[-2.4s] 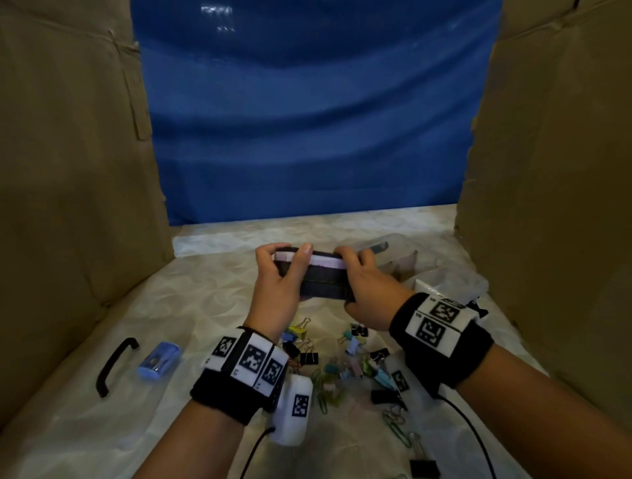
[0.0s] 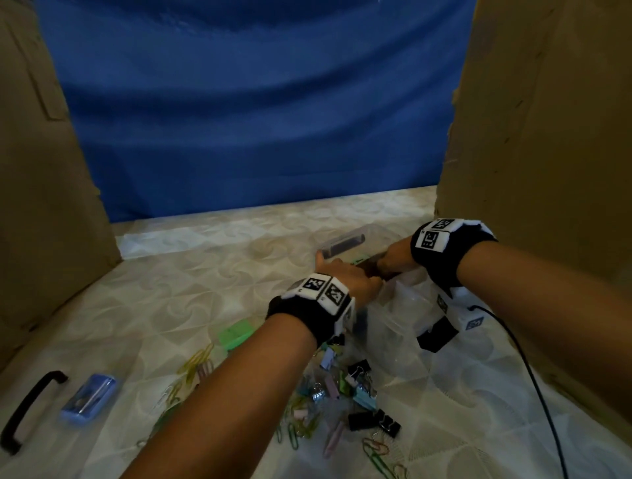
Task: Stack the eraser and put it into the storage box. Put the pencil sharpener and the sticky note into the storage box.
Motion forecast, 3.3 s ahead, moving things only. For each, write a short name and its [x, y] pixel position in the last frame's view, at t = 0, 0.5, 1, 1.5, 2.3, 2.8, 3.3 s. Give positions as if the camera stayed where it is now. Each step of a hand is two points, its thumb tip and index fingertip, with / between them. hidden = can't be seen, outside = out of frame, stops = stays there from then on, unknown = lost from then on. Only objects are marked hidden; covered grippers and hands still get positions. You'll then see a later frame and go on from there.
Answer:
blue pencil sharpener: [90, 397] [90, 397] [90, 397] [104, 389] [125, 378] [202, 362] [207, 357]
green sticky note pad: [236, 334] [236, 334] [236, 334] [236, 334] [244, 321] [363, 243] [372, 274]

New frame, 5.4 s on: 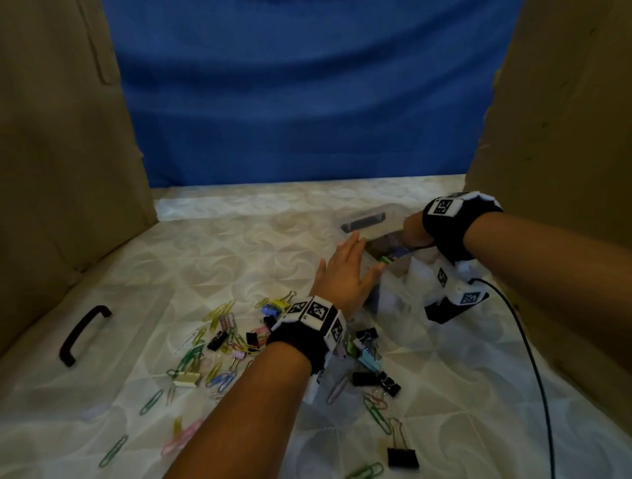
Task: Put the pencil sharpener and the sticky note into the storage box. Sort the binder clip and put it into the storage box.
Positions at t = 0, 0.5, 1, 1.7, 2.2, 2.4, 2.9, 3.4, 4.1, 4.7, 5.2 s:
large black binder clip: [365, 378] [365, 378] [365, 378] [365, 378] [365, 378] [365, 378] [347, 372] [326, 365] hidden hidden hidden
left hand: [381, 262]/[364, 237] [378, 270]/[359, 239] [345, 346]/[351, 320] [348, 345]/[333, 346] [344, 340]/[342, 338] [370, 364]/[344, 341] [356, 378]/[339, 360] [345, 370]/[323, 367] [429, 272]/[417, 277] [349, 349]/[350, 339] [338, 357]/[342, 343]

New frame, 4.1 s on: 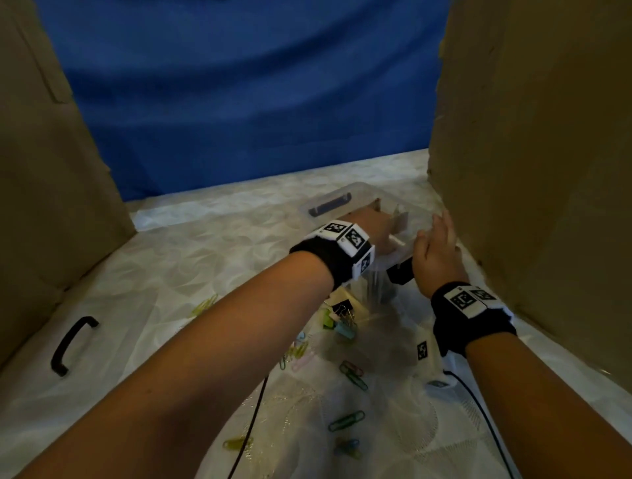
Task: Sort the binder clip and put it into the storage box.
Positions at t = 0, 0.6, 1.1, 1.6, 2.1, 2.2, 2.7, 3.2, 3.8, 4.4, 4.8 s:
black binder clip: [342, 307] [339, 308] [348, 315] [352, 314] [373, 317] [380, 321] [346, 338] [387, 227] hidden hidden hidden
left hand: [390, 240]/[380, 247] [325, 321]/[327, 314] [317, 331]/[321, 318] [305, 318]/[304, 310] [327, 317]/[329, 314] [328, 320]/[327, 316] [318, 316]/[321, 310] [297, 318]/[296, 311] [304, 317]/[301, 311] [373, 254]/[379, 237] [277, 281]/[281, 271]
right hand: [422, 231]/[434, 214] [339, 318]/[341, 308] [360, 337]/[356, 334] [342, 326]/[350, 304] [356, 322]/[365, 312] [361, 322]/[367, 318] [330, 347]/[334, 334] [364, 237]/[373, 233] [413, 227]/[426, 215] [419, 229]/[428, 213] [371, 234]/[363, 207]

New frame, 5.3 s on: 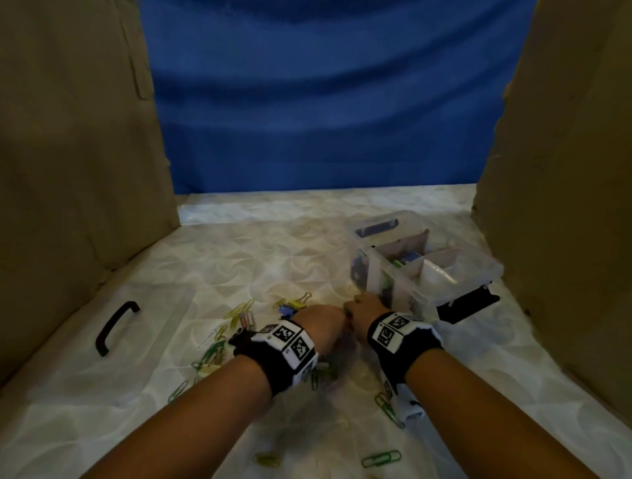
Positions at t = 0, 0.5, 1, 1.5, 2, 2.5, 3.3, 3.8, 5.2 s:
left hand: [341, 336]/[346, 331] [329, 337]/[333, 330] [340, 327]/[354, 319] [338, 326]/[337, 316] [339, 314]/[333, 307] [359, 336]/[348, 324] [432, 278]/[423, 267] [432, 280]/[434, 270] [246, 315]/[256, 317]
right hand: [347, 323]/[349, 311] [369, 332]/[367, 331] [366, 323]/[380, 330] [370, 309]/[372, 295] [374, 316]/[374, 306] [419, 269]/[420, 265] [470, 268]/[482, 250] [470, 270]/[483, 246] [311, 304]/[316, 298]

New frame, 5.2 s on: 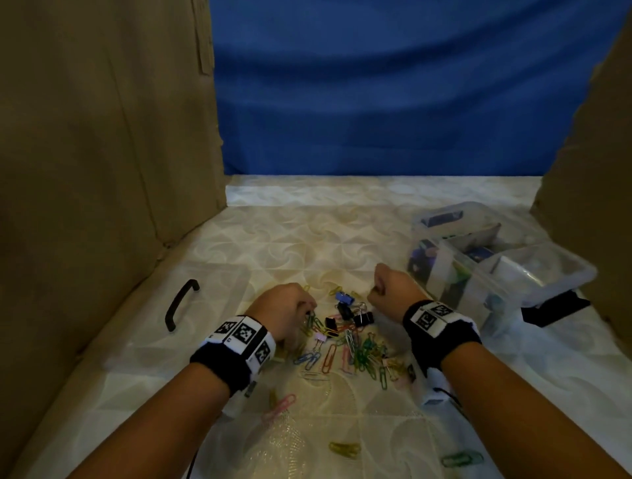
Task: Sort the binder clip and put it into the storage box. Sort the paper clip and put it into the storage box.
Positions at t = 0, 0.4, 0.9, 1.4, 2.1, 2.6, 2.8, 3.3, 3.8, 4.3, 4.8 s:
black binder clip: [363, 319] [361, 319] [418, 287] hidden hidden hidden hidden hidden hidden hidden hidden
black binder clip: [345, 311] [345, 311] [347, 308] [339, 311] [489, 265] hidden hidden hidden hidden hidden hidden
blue binder clip: [344, 298] [344, 298] [344, 298] [344, 298] [344, 298] [344, 298] [344, 298] [344, 298] [363, 297] [417, 310] [420, 324]
left hand: [309, 300]/[316, 303] [338, 295]/[321, 304] [350, 315]/[341, 294] [342, 318]/[331, 301] [497, 272]/[481, 253] [513, 274]/[501, 271] [502, 297]/[504, 282] [312, 329]/[322, 311] [333, 324]/[336, 313] [334, 324]/[335, 320] [281, 310]/[288, 305]
right hand: [373, 293]/[380, 288] [364, 311]/[364, 302] [419, 275]/[430, 285] [483, 257]/[495, 267] [555, 271]/[574, 252] [554, 270]/[574, 251] [550, 269]/[569, 251] [369, 295]/[353, 276] [371, 299]/[367, 303] [421, 292]/[415, 300] [381, 355]/[381, 341]

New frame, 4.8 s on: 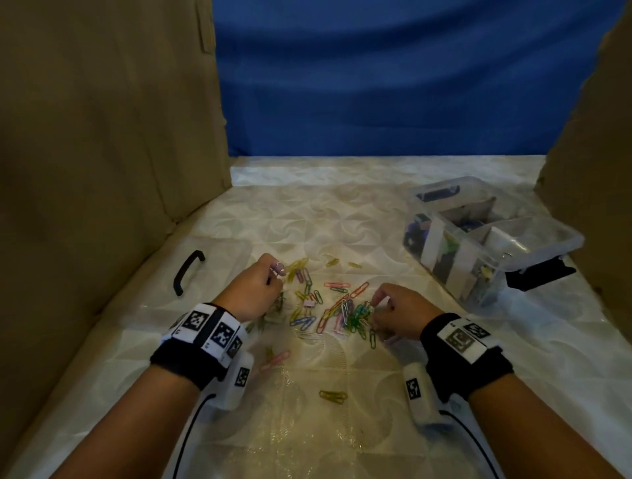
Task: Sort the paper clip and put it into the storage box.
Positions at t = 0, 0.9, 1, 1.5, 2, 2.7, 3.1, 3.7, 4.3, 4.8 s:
blue binder clip: [407, 289] [412, 312] [416, 312] hidden hidden hidden [430, 326] [440, 336] [376, 342] hidden
left hand: [279, 276]/[285, 272] [308, 302]/[298, 296] [305, 295]/[300, 297] [318, 313]/[304, 304] [307, 322]/[308, 312] [354, 292]/[353, 300] [334, 307]/[337, 313] [372, 311]/[354, 307] [276, 294]/[263, 297] [232, 319]/[223, 324]
right hand: [372, 319]/[373, 307] [404, 295]/[400, 292] [408, 301]/[406, 291] [386, 330]/[395, 333] [374, 332]/[385, 327] [399, 302]/[415, 315] [416, 304]/[407, 301] [420, 306]/[405, 304] [334, 308]/[343, 322] [271, 318]/[267, 311]

